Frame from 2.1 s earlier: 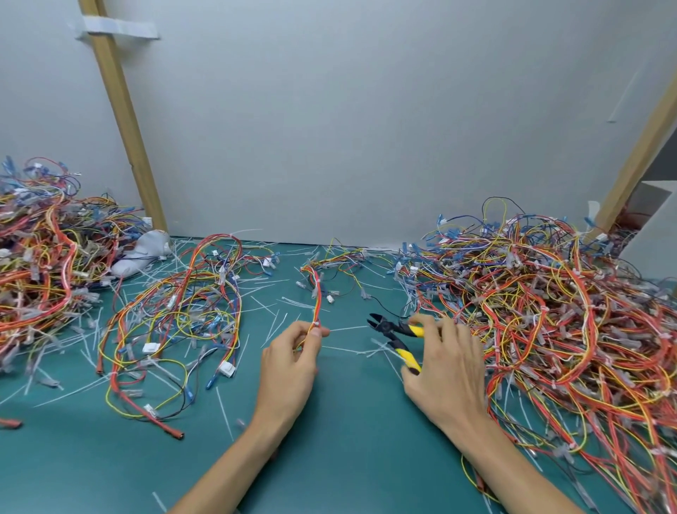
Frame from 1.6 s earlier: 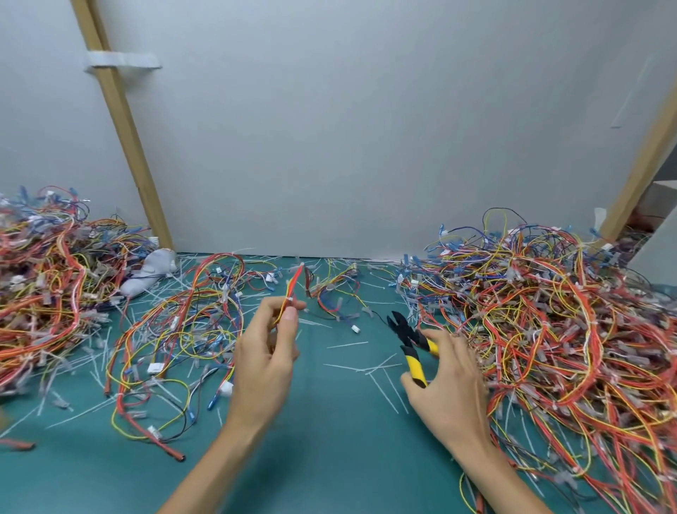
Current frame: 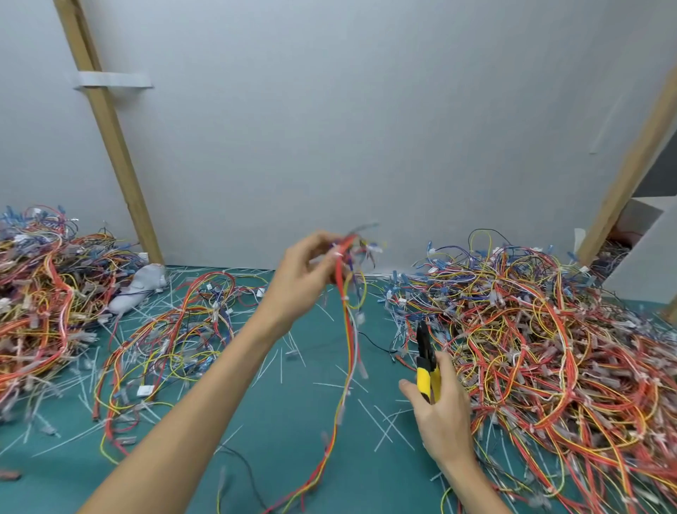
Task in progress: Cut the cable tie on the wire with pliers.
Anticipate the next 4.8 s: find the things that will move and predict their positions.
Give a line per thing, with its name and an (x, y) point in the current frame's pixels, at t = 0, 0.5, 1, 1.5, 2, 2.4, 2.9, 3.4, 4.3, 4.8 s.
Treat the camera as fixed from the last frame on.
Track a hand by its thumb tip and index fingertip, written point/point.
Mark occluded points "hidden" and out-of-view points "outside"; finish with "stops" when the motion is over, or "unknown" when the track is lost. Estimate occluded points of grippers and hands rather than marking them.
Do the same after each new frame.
yellow and black pliers: (427, 368) (428, 370) (420, 370) (401, 372) (382, 385) (377, 388) (375, 389) (376, 390) (373, 395) (378, 388)
red and yellow wire harness: (349, 371) (333, 438) (319, 445) (320, 451) (302, 472) (303, 471) (305, 474) (304, 474) stops
left hand: (344, 250)/(348, 247) (275, 396)/(300, 373) (353, 334)/(352, 315) (347, 349)/(350, 348) (329, 367)/(328, 377) (328, 367)/(322, 378) (329, 370)/(324, 377) (330, 367)/(327, 371) (331, 373)/(335, 381) (331, 366)/(333, 371)
right hand: (400, 382)/(421, 357) (402, 381)/(426, 347) (396, 387)/(412, 360) (387, 396)/(399, 365) (379, 402)/(388, 365) (375, 410)/(386, 371) (371, 410)/(378, 377) (374, 405)/(377, 390) (367, 410)/(378, 399) (377, 401)/(390, 408)

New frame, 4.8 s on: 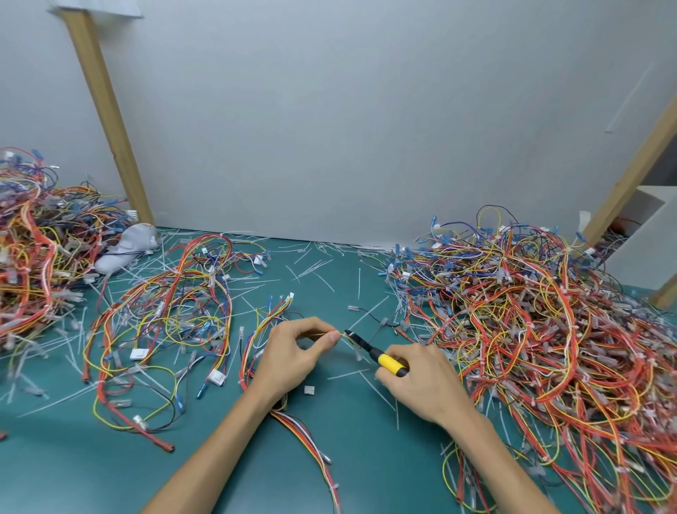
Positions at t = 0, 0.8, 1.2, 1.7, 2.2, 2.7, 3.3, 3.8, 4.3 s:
yellow and black pliers: (384, 359) (374, 363) (373, 348) stops
left hand: (337, 336)/(339, 341) (334, 332)/(333, 339) (331, 332)/(331, 340) (331, 333)/(331, 338) (329, 332)/(332, 336) (329, 332)/(332, 336) (327, 333)/(330, 339) (325, 333)/(330, 340) (325, 333)/(326, 346)
right hand: (382, 372)/(394, 379) (360, 339)/(367, 378) (361, 336)/(378, 370) (357, 346)/(379, 358) (353, 350)/(368, 337) stops

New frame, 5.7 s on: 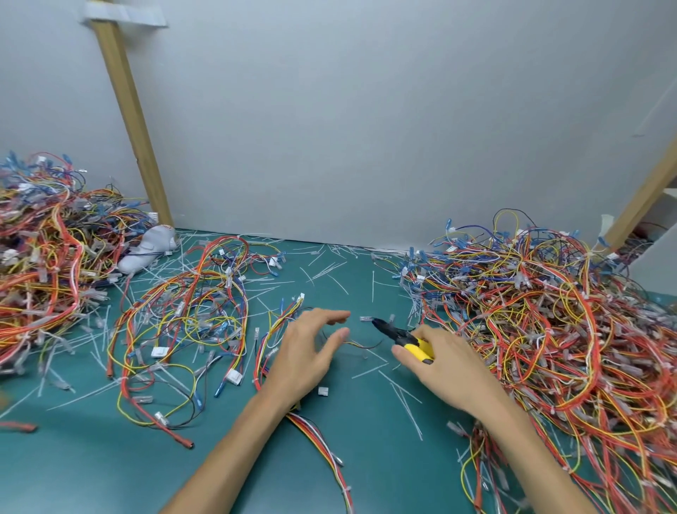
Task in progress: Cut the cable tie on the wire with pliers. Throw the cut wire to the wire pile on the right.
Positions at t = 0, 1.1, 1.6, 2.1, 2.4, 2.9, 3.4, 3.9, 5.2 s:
yellow and black pliers: (409, 342) (393, 404) stops
red and yellow wire harness: (318, 440) (299, 440) (349, 357) (389, 336) (386, 350) (381, 353) (386, 356) (391, 346) (379, 333)
left hand: (346, 330)/(351, 316) (259, 334)/(251, 335) (332, 222)/(328, 234) (345, 217)/(363, 216) (350, 242)/(361, 242) (347, 245)/(361, 243) (345, 246)/(359, 242) (352, 263)/(369, 270) (360, 389)/(375, 399)
right hand: (393, 344)/(408, 345) (395, 409)/(387, 393) (374, 245)/(396, 208) (360, 264)/(370, 208) (375, 297)/(377, 236) (373, 299)/(370, 242) (379, 298)/(372, 235) (394, 286)/(398, 223) (401, 282)/(421, 229)

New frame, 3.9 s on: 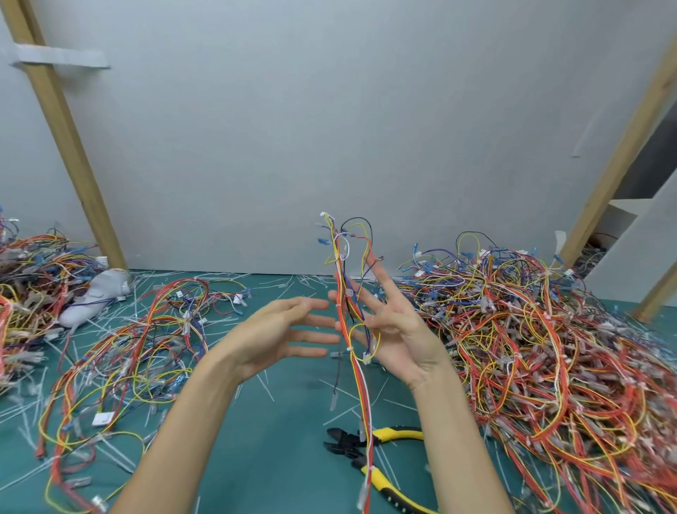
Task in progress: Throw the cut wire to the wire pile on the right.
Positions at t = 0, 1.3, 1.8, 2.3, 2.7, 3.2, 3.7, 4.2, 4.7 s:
red and yellow wire harness: (361, 387) (348, 373) (368, 376) (365, 331) (368, 321) (365, 348) (402, 245) (488, 324) (488, 346)
left hand: (313, 302)/(332, 307) (325, 446)/(341, 457) (304, 426)/(329, 424) (295, 283)/(329, 296) (275, 267)/(325, 279) (315, 319)/(330, 308) (353, 291)/(352, 287) (542, 392)/(537, 379) (376, 390)/(393, 385)
right hand: (357, 325)/(358, 258) (366, 319)/(383, 261) (390, 332)/(399, 265) (400, 332)/(408, 266) (405, 332)/(412, 266) (400, 329)/(410, 256) (460, 205)/(455, 145) (484, 270)/(458, 232) (481, 319)/(463, 273)

